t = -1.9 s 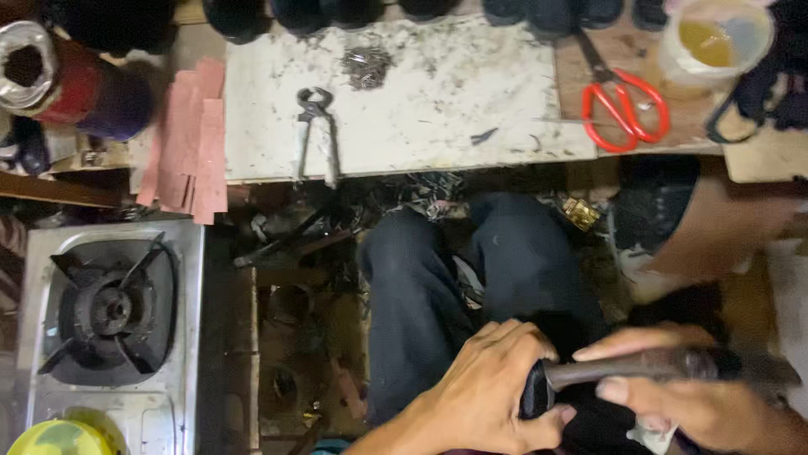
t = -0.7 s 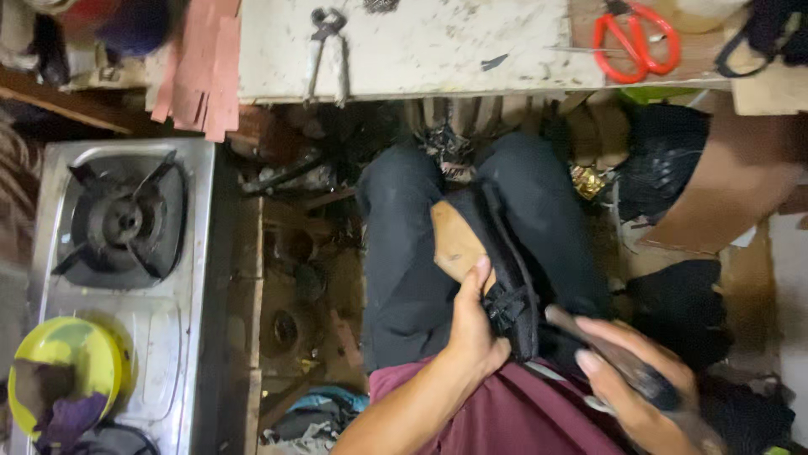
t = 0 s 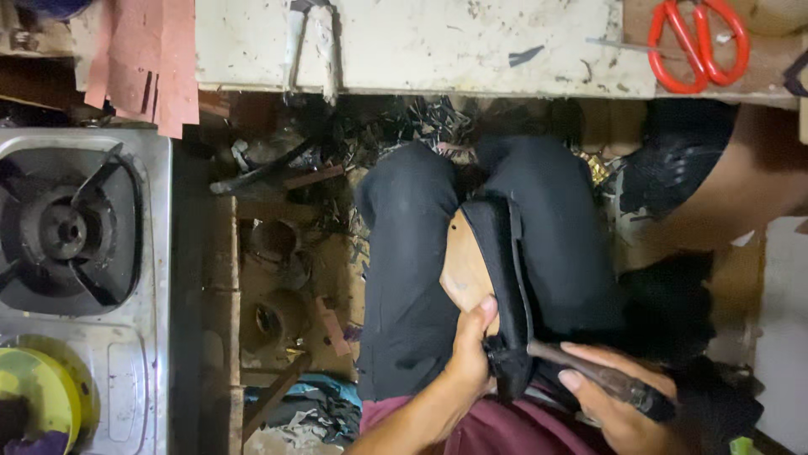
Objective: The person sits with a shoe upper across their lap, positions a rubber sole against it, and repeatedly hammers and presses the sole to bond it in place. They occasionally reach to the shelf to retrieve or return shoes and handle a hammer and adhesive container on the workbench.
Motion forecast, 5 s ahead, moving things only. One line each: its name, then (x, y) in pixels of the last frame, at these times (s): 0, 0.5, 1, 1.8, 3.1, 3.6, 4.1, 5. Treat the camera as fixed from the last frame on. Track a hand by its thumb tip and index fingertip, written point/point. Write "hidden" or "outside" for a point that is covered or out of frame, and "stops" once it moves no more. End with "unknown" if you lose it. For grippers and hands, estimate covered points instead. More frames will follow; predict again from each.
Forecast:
hammer with white wrapped handle: (619, 389) (613, 366) (600, 332) (601, 323) (635, 269) (640, 350) (681, 391) (641, 391)
black soled shoe on wooden last: (490, 288) (491, 287) (489, 292) (492, 302) (510, 283) (513, 327) (519, 422) (490, 295)
left hand: (485, 301)/(506, 293) (492, 309)/(507, 287) (489, 309)/(502, 285) (492, 228)/(492, 216) (522, 263)/(512, 240) (519, 353)/(515, 290) outside/(527, 391) (477, 311)/(504, 305)
right hand: (562, 378)/(564, 349) (563, 351)/(564, 338) (555, 303)/(555, 321) (571, 290)/(553, 276) (581, 265)/(572, 264) (596, 344)/(573, 314) (610, 404)/(585, 364) (581, 378)/(571, 329)

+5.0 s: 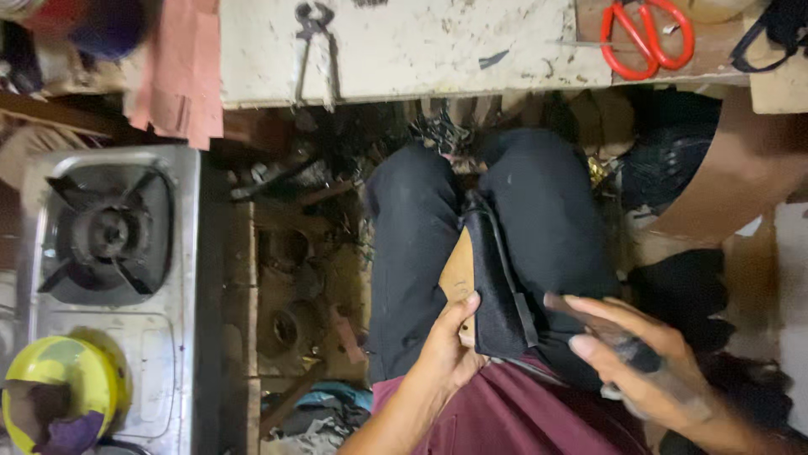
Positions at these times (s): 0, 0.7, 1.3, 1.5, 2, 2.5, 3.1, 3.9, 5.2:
hammer with white wrapped handle: (631, 359) (621, 352) (630, 347) (622, 338) (592, 290) (596, 313) (684, 380) (606, 272) (611, 218)
black soled shoe on wooden last: (486, 281) (495, 299) (499, 300) (501, 302) (497, 295) (505, 243) (490, 196) (491, 196) (486, 191)
left hand: (473, 295)/(501, 291) (484, 318)/(493, 292) (487, 323)/(502, 300) (487, 323)/(500, 298) (487, 319)/(499, 295) (435, 262)/(435, 220) (425, 196)/(424, 186) (428, 187)/(427, 185) (467, 203)/(482, 142)
right hand: (574, 352)/(563, 307) (578, 347)/(568, 336) (579, 351)/(579, 354) (575, 337)/(576, 345) (546, 275)/(554, 298) (565, 341)/(577, 299) (685, 385)/(664, 305) (578, 308)/(582, 276) (589, 266)/(599, 252)

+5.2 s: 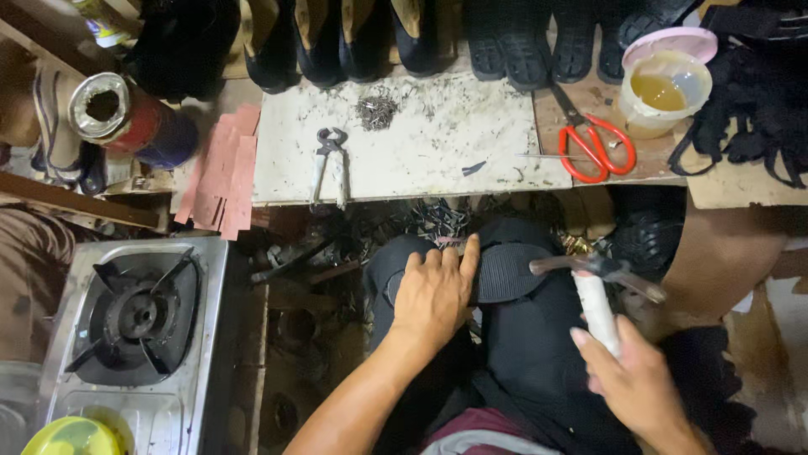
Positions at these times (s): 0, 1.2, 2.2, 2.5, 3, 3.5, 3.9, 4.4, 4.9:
hammer with white wrapped handle: (593, 297) (585, 353) (478, 148) (491, 157) stops
black soled shoe on wooden last: (477, 274) (471, 262) (467, 353) (472, 355) (454, 345) (528, 353) (483, 322) (489, 323) (494, 328)
left hand: (460, 285)/(470, 232) (430, 306)/(403, 248) (451, 350)/(435, 288) (464, 351)/(443, 283) (429, 324)/(420, 283) (476, 417)/(481, 333) (475, 348)/(474, 314) (486, 356)/(479, 320) (494, 365)/(482, 324)
right hand: (578, 344)/(588, 329) (519, 365)/(514, 322) (486, 194)/(487, 161) (459, 314)/(456, 293) (502, 379)/(482, 323) (588, 329)/(574, 306) (526, 384)/(516, 323) (534, 379)/(524, 327) (534, 381)/(526, 338)

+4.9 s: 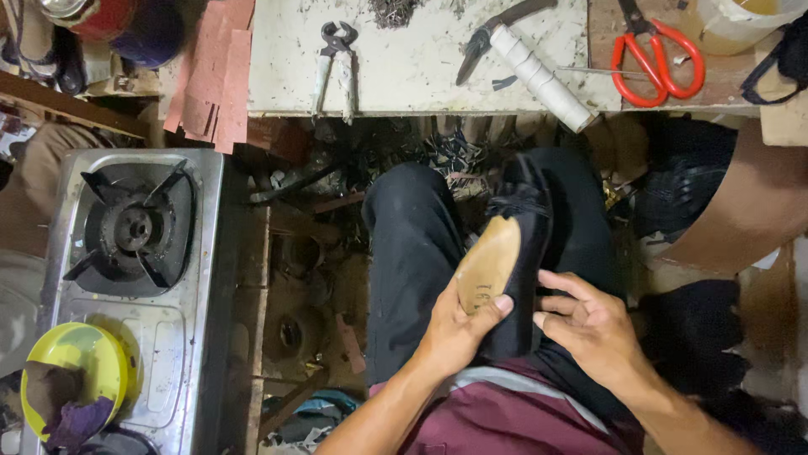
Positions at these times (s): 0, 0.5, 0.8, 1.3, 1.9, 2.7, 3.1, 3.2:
black soled shoe on wooden last: (505, 265) (496, 279) (502, 282) (542, 315) (485, 311) (491, 318) (472, 278) (485, 280)
left hand: (503, 302)/(494, 261) (485, 303)/(487, 272) (497, 313)/(490, 278) (462, 331)/(496, 293) (469, 267)/(459, 229) (481, 278)/(471, 242) (419, 259)/(402, 214) (427, 292)/(418, 241)
right hand: (540, 321)/(537, 278) (542, 317)/(530, 294) (540, 326)/(533, 311) (645, 296)/(570, 271) (546, 306)/(535, 278) (538, 300)/(532, 274) (502, 295)/(499, 252) (507, 273)/(505, 236)

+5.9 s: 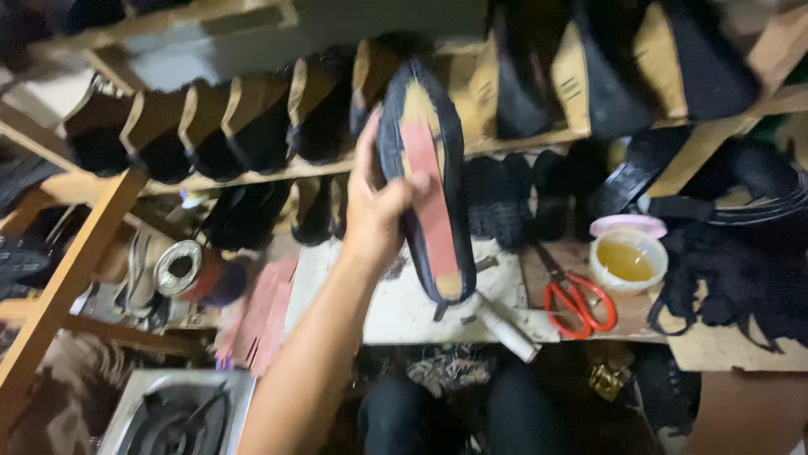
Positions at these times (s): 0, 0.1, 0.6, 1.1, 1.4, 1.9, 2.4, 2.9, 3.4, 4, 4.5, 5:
black lasted shoe upper with pink strip: (427, 187) (422, 264) (463, 451) (468, 435) (473, 430) (475, 450) outside outside outside outside outside outside
black rubber sole: (634, 171) (634, 171) (634, 171) (611, 187) (598, 196) (575, 190) (600, 451) outside outside outside outside outside
left hand: (421, 179)/(387, 106) (414, 259)/(392, 197) (463, 446)/(457, 397) (470, 427)/(467, 386) (480, 420)/(472, 378) (473, 431)/(470, 392) outside/(430, 403) outside/(454, 449) outside outside outside outside

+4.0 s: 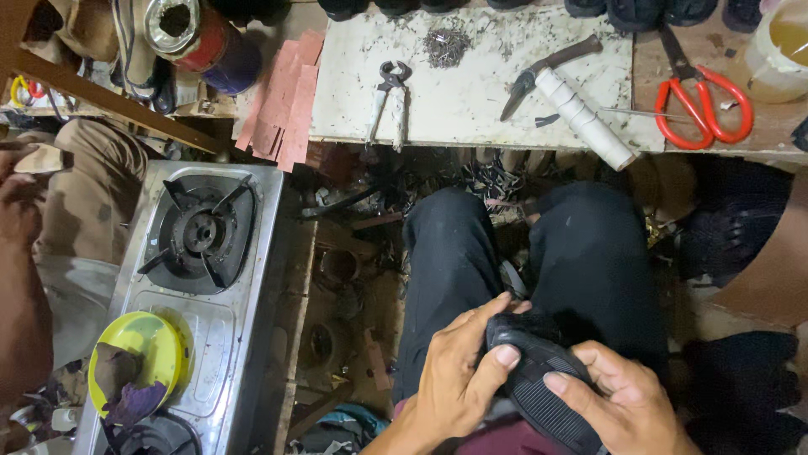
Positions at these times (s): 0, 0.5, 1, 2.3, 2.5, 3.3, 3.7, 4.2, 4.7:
black lasted shoe upper with pink strip: (530, 360) (525, 375) (513, 371) (526, 375) (522, 372) (541, 315) (546, 307) (547, 314) (548, 329)
black rubber sole: (545, 389) (527, 405) (509, 404) (518, 407) (513, 404) (541, 328) (546, 321) (546, 320) (549, 353)
left hand: (509, 351)/(508, 301) (493, 371)/(493, 339) (473, 384)/(474, 349) (492, 395)/(488, 361) (492, 387)/(483, 359) (528, 295)/(520, 267) (537, 276)/(525, 262) (542, 277)/(524, 218) (563, 329)/(548, 280)
right hand: (554, 383)/(555, 372) (531, 406)/(530, 389) (510, 400)/(523, 397) (533, 396)/(555, 398) (536, 395)/(553, 384) (566, 307)/(570, 280) (567, 303)/(573, 280) (570, 304)/(577, 282) (578, 359)/(586, 328)

